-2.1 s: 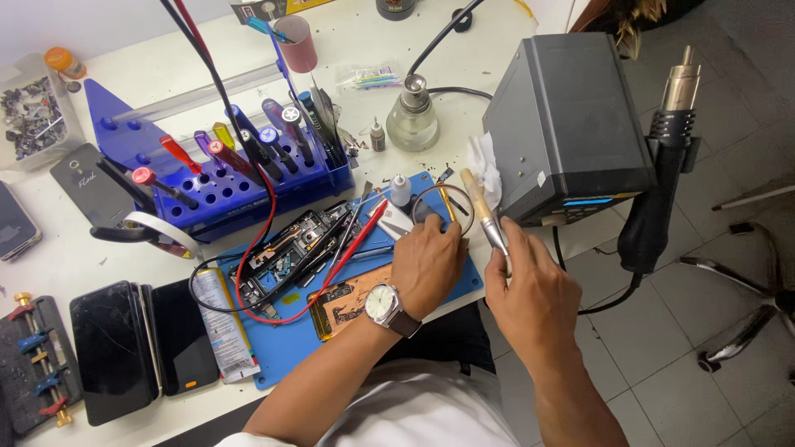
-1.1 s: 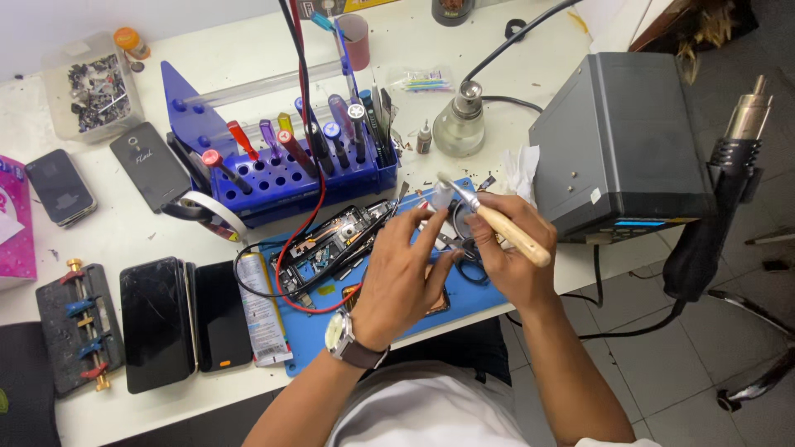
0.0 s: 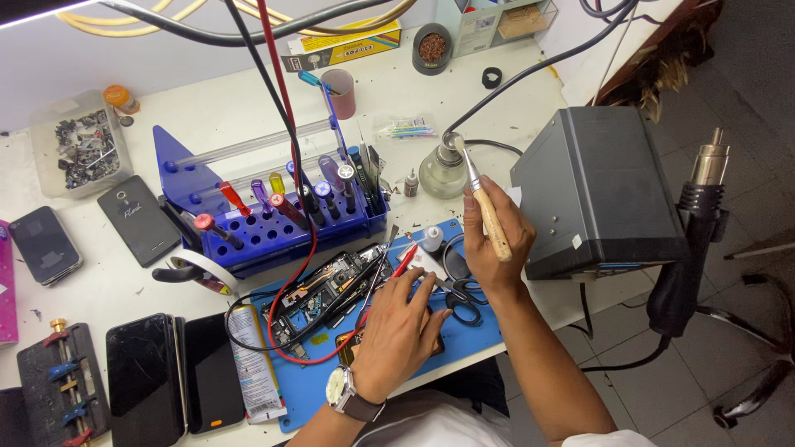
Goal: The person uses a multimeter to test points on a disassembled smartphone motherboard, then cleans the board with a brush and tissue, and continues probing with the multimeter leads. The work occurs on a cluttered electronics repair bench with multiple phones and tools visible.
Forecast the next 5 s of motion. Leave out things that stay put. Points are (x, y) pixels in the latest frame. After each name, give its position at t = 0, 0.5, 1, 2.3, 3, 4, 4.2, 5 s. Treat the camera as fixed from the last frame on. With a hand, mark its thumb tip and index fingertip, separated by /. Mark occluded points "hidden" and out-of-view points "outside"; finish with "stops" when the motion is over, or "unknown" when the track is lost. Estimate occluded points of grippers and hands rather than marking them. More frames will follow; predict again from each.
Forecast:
wooden-handled brush: (482, 199) (475, 193) (479, 194) (474, 227) (453, 242) (449, 246) (448, 248) (448, 208)
small white plastic squeeze bottle: (432, 240) (432, 240) (432, 240) (444, 242) (429, 259) (427, 262) (426, 261) (424, 220)
left hand: (449, 312)/(435, 278) (450, 314)/(435, 279) (446, 310)/(432, 278) (391, 256)/(396, 241) (402, 246)/(408, 236) (399, 255)/(365, 199) (403, 257)/(378, 202) (414, 283)/(407, 253)
right hand: (468, 198)/(482, 179) (463, 192)/(471, 176) (462, 195)/(476, 176) (438, 255)/(453, 231) (425, 272)/(428, 247) (427, 275)/(422, 251) (429, 274)/(422, 252) (425, 230)/(428, 203)

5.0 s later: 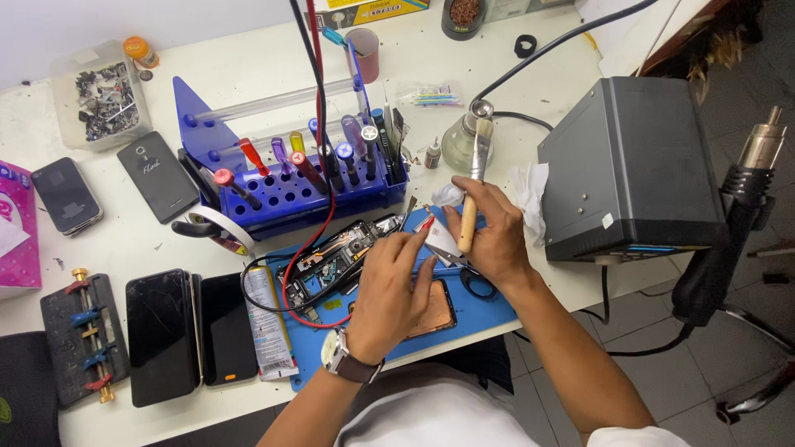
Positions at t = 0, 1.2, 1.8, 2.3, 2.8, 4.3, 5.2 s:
wooden-handled brush: (475, 185) (455, 185) (507, 148) (506, 130) (508, 157) (504, 202) (506, 160)
small white plastic squeeze bottle: (448, 196) (430, 189) stops
glass pump bottle with metal top: (466, 140) (466, 140) (470, 142) (472, 140) (470, 165) (463, 167) (463, 167)
left hand: (434, 260)/(429, 228) (452, 283)/(444, 254) (462, 282)/(454, 255) (463, 248)/(467, 216) (467, 250)/(465, 219) (468, 277)/(462, 243) (442, 273)/(439, 247)
right hand: (448, 206)/(454, 178) (426, 206)/(436, 167) (470, 158)/(489, 140) (459, 142)/(493, 126) (460, 172)/(496, 149) (490, 207)/(512, 180) (492, 159)/(492, 146)

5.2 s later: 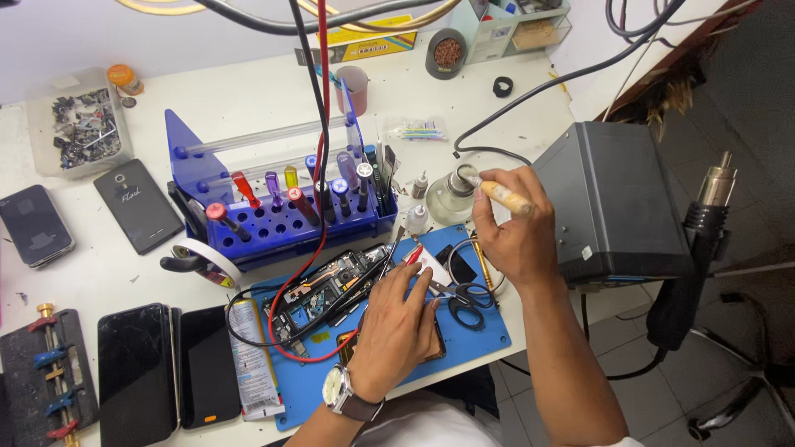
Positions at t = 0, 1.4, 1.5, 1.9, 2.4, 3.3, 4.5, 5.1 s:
wooden-handled brush: (494, 191) (386, 325) (400, 318) (378, 326) (377, 327) (419, 306) (429, 300) (415, 320)
left hand: (434, 299)/(430, 274) (352, 361)/(351, 347) (350, 360)/(351, 347) (350, 359)/(352, 345) (347, 360)/(351, 347) (354, 355)/(356, 341) (352, 357)/(354, 343) (352, 350)/(351, 338)
right hand: (482, 191)/(481, 178) (371, 339)/(380, 338) (386, 328)/(391, 327) (369, 338)/(377, 341) (361, 341)/(370, 337) (397, 320)/(402, 309) (406, 316)/(409, 303) (393, 330)/(397, 315)

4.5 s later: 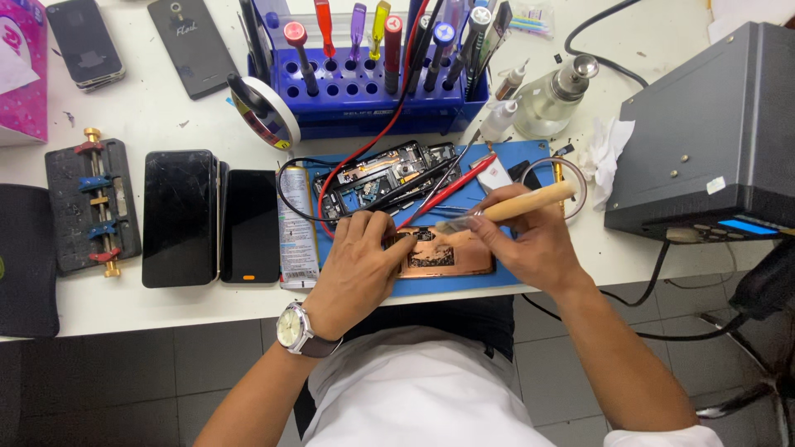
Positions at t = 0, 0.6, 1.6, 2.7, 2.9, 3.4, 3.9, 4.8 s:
wooden-handled brush: (503, 210) (484, 227) (606, 183) (625, 107) (626, 104) (580, 200) (476, 212) (471, 210)
left hand: (402, 254)/(408, 241) (405, 245)/(406, 234) (415, 246)/(413, 226) (423, 255)/(411, 233) (425, 256)/(412, 234) (399, 246)/(409, 233) (389, 247)/(411, 232) (386, 253)/(409, 235)
right hand: (473, 222)/(480, 209) (457, 232)/(465, 218) (573, 170)/(580, 156) (611, 102)/(623, 78) (611, 98)/(614, 76) (536, 195)/(541, 186) (446, 215)/(454, 214) (448, 214)/(458, 214)

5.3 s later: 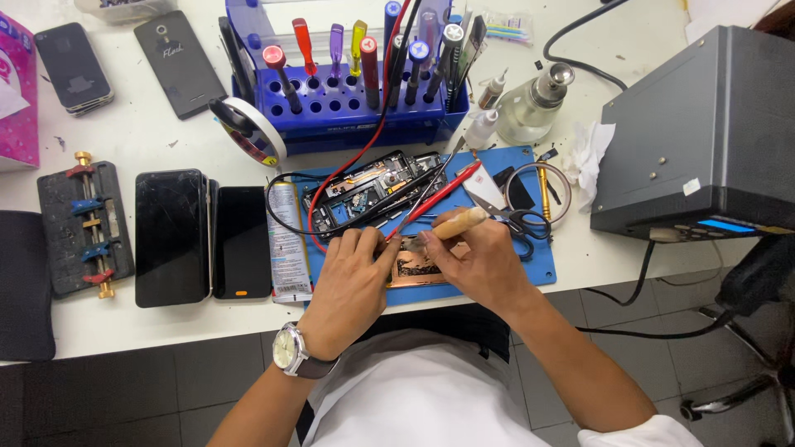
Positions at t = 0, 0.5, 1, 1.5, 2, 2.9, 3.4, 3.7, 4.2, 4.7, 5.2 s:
wooden-handled brush: (450, 228) (599, 204) (617, 196) (491, 283) (534, 216) (459, 230) (472, 202) (473, 192) (535, 165) (441, 256) (508, 202)
crumpled white tissue: (589, 158) (589, 158) (578, 135) (428, 235) (407, 242) (404, 247) (409, 249) (408, 234) (449, 224) (407, 287) (383, 237)
left hand: (379, 267)/(397, 244) (477, 270)/(491, 256) (479, 257)/(488, 232) (416, 253)/(424, 233) (399, 284)/(406, 265) (428, 277)/(387, 216) (390, 265)/(372, 239) (361, 236)/(373, 226) (397, 259)/(396, 236) (410, 265)/(411, 254) (368, 241)/(376, 224)
right hand: (422, 231)/(432, 231) (580, 198)/(575, 198) (598, 193)/(594, 167) (472, 305)/(470, 303) (522, 220)/(506, 226) (433, 245)/(432, 242) (432, 231)/(438, 222) (441, 220)/(443, 208) (500, 184)/(503, 172) (420, 277)/(412, 250) (476, 215)/(473, 211)

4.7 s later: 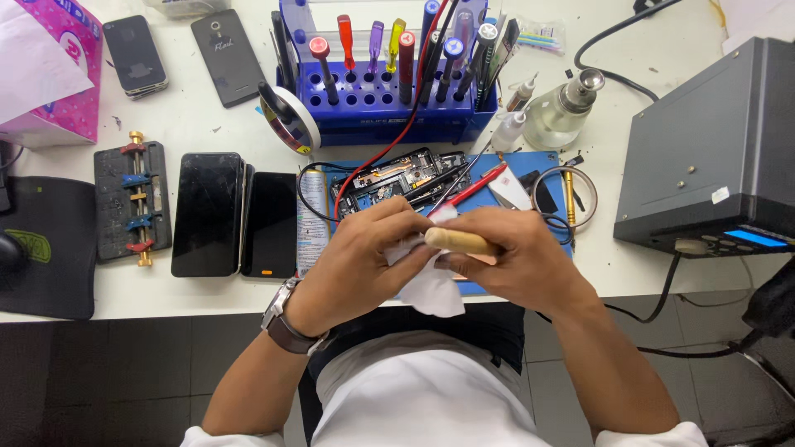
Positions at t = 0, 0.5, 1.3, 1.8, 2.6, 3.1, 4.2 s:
wooden-handled brush: (465, 242) (534, 194) (501, 246) (476, 233) (473, 236) (546, 223) (480, 238)
crumpled white tissue: (429, 271) (409, 224) (438, 244) (426, 250) (421, 252) (402, 233) (423, 240)
left hand: (435, 245)/(436, 235) (394, 226)/(403, 210) (424, 237)/(417, 226) (410, 246)/(414, 236) (407, 248)/(408, 236) (381, 222)/(383, 218) (409, 251)/(409, 239)
right hand: (442, 262)/(437, 235) (502, 205)/(499, 201) (466, 249)/(467, 235) (449, 241)/(449, 233) (446, 236)/(444, 232) (508, 221)/(510, 209) (452, 237)/(450, 235)

